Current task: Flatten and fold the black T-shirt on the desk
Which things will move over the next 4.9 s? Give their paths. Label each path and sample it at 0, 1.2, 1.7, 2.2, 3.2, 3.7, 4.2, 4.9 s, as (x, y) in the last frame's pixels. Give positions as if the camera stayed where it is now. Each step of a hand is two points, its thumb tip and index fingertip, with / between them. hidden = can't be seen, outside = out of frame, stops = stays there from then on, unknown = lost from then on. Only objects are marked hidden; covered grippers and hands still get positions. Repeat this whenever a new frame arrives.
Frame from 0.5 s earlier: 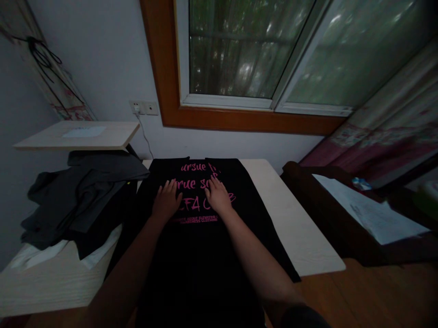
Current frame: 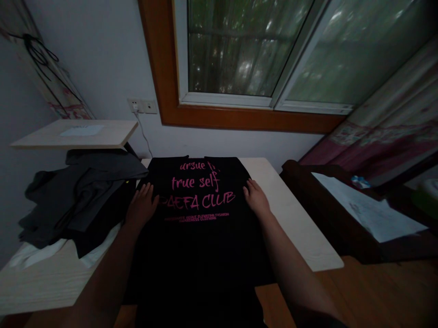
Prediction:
black T-shirt with pink lettering: (196, 210) (196, 211) (196, 211) (196, 211) (197, 220) (197, 223) (198, 225) (198, 235)
left hand: (158, 197)/(153, 187) (140, 198)/(141, 190) (140, 199)/(139, 189) (137, 206)/(138, 196) (129, 231)/(131, 215) (136, 212)/(136, 200) stops
right hand: (244, 188)/(246, 182) (253, 188)/(253, 182) (254, 189)/(255, 183) (253, 195)/(252, 188) (263, 212)/(258, 199) (258, 196)/(256, 184) (259, 199)/(257, 191) (259, 197)/(258, 187)

